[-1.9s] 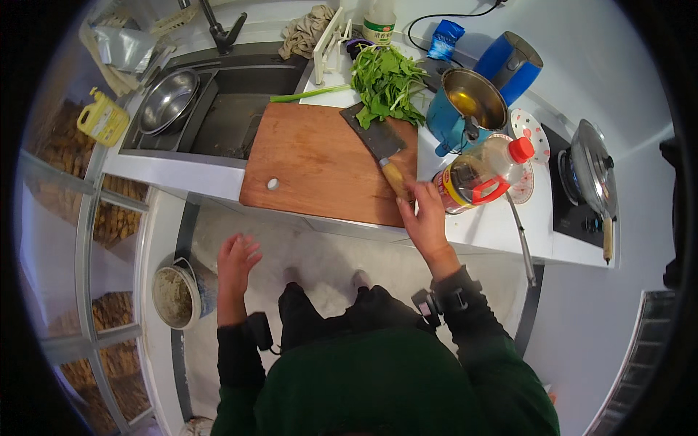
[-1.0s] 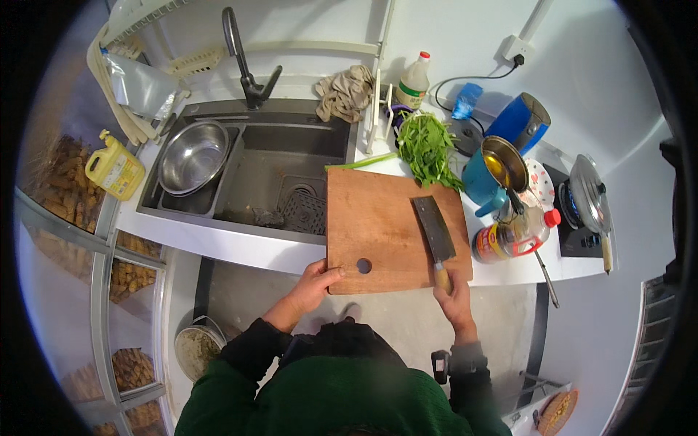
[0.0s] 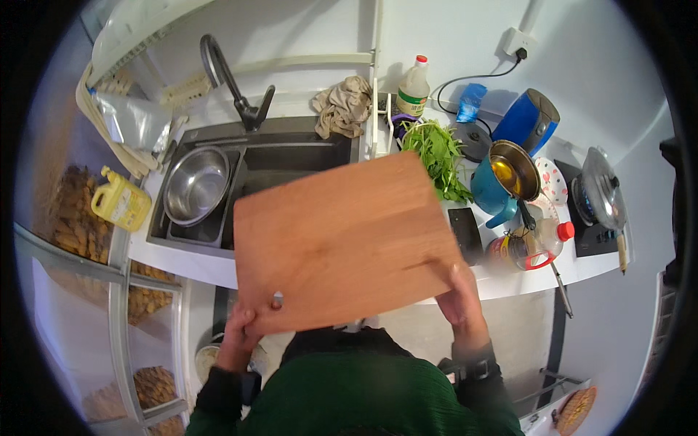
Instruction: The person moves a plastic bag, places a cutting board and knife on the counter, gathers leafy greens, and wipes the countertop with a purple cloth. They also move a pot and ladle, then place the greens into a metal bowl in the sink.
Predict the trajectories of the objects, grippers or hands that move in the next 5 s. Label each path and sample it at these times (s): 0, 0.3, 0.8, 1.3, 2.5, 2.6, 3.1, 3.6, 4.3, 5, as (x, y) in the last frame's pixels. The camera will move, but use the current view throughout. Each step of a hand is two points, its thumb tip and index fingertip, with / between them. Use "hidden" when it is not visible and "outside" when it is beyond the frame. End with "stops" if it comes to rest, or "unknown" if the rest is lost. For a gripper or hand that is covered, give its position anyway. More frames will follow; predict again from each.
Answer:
wooden cutting board: (344, 242) (420, 158) (474, 137) (411, 100) (438, 124) (433, 110) (405, 64) (412, 66) (398, 73) (398, 73)
left hand: (250, 313)/(262, 282) (291, 200)/(322, 195) (387, 154)/(401, 144) (351, 166)/(347, 137) (503, 199)/(485, 164) (496, 180)/(477, 141) (443, 94)/(421, 66) (451, 107)/(434, 72) (363, 158)/(357, 130) (350, 206)/(352, 181)
right hand: (457, 264)/(441, 247) (551, 224)/(544, 199) (565, 249)/(569, 220) (484, 224)/(494, 203) (416, 208)/(401, 212) (417, 198)/(403, 200) (401, 184)/(409, 171) (387, 170)/(394, 165) (385, 172)/(403, 160) (459, 285)/(468, 284)

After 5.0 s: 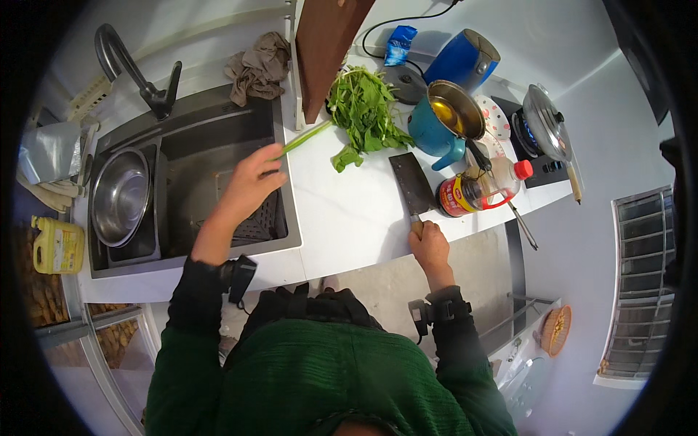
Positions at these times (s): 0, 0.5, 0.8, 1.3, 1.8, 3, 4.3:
cleaver with wooden handle: (413, 193) (356, 94) (319, 45) (311, 58) (300, 56) stops
bunch of leafy greens: (363, 112) (363, 112) (363, 112) (363, 112) (363, 112) (363, 112) (372, 133)
left hand: (284, 177)/(281, 148) (217, 248)/(219, 224) (208, 268)/(208, 249) (191, 283)/(189, 267) (190, 276)/(191, 261) (352, 163)/(323, 146) (371, 143)/(358, 98)
right hand: (415, 233)/(424, 231) (397, 159)/(399, 127) (337, 40)/(335, 32) (322, 51)/(319, 48) (283, 146)/(284, 126) (420, 247)/(418, 236) (414, 223)/(415, 218)

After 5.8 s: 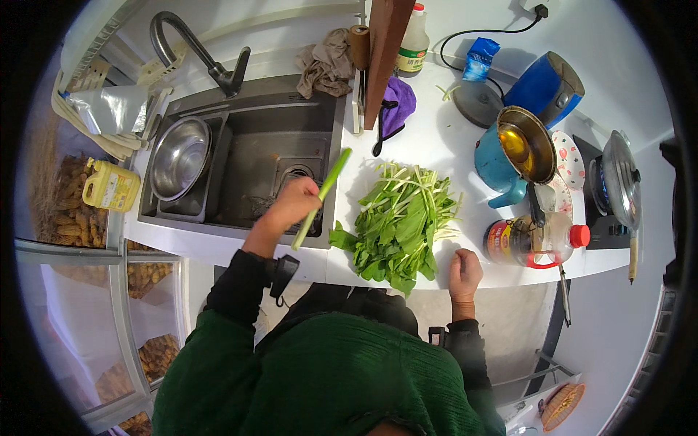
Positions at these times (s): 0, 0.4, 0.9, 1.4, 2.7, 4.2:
long green stalk: (322, 196) (343, 208) (349, 217) stops
left hand: (316, 201)/(316, 196) (342, 224)/(338, 217) (314, 234)/(312, 223) (282, 242)/(279, 230) (283, 241)/(280, 232) (268, 225)/(269, 220)
right hand: (458, 258)/(460, 254) (458, 257)/(460, 253) (460, 181)/(460, 175) (441, 108)/(442, 103) (446, 110)/(447, 109) (475, 325)/(479, 325)

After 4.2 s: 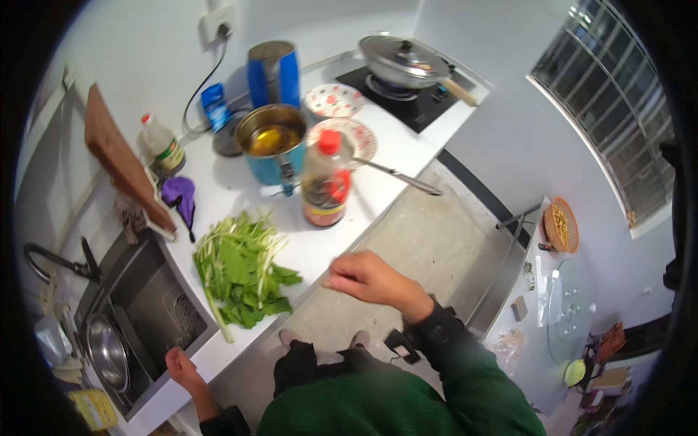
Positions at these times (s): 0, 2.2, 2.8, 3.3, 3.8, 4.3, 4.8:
right hand: (332, 285)/(342, 282) outside outside (529, 51)/(527, 50) (523, 155)/(514, 162) (438, 196)/(434, 211) (416, 230)/(412, 242)

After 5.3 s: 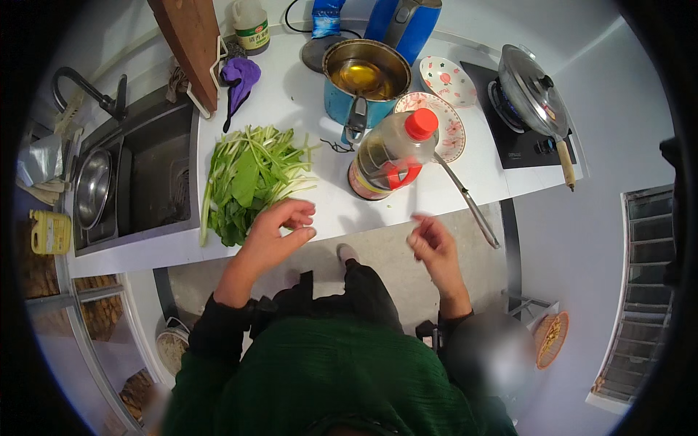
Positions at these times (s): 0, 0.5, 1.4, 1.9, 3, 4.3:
large dark sauce bottle with red cap and handle: (389, 156) (394, 167) (269, 23) (303, 18) (289, 13) (289, 13)
left hand: (309, 230)/(310, 207) (179, 232)/(173, 228) (184, 232)/(179, 230) (186, 239)/(180, 236) (163, 221)/(156, 211) (392, 252)/(399, 253)
right hand: (409, 239)/(412, 221) (414, 175)/(408, 170) (272, 15)/(274, 24) (289, 18)/(295, 21) (329, 310)/(328, 288) (358, 258)/(355, 244)

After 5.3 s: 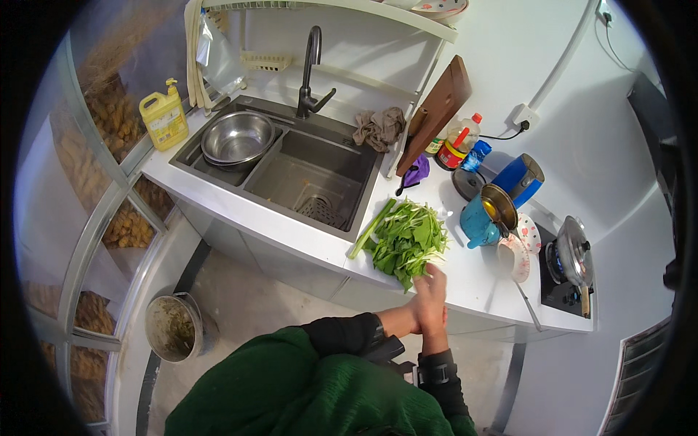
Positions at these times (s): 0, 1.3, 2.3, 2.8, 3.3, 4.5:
teal pot of oil: (489, 216) (489, 216) (491, 215) (488, 212) (488, 212) (453, 168)
left hand: (436, 294)/(445, 303) (375, 258)/(402, 271) (471, 243)/(467, 231) (484, 230)/(474, 231) (476, 228)/(474, 227) (449, 180)/(447, 182)
right hand: (418, 278)/(426, 266) (449, 335)/(434, 341) (421, 392)/(419, 390) (423, 397)/(421, 396) (438, 385)/(436, 384) (438, 378)/(436, 377)

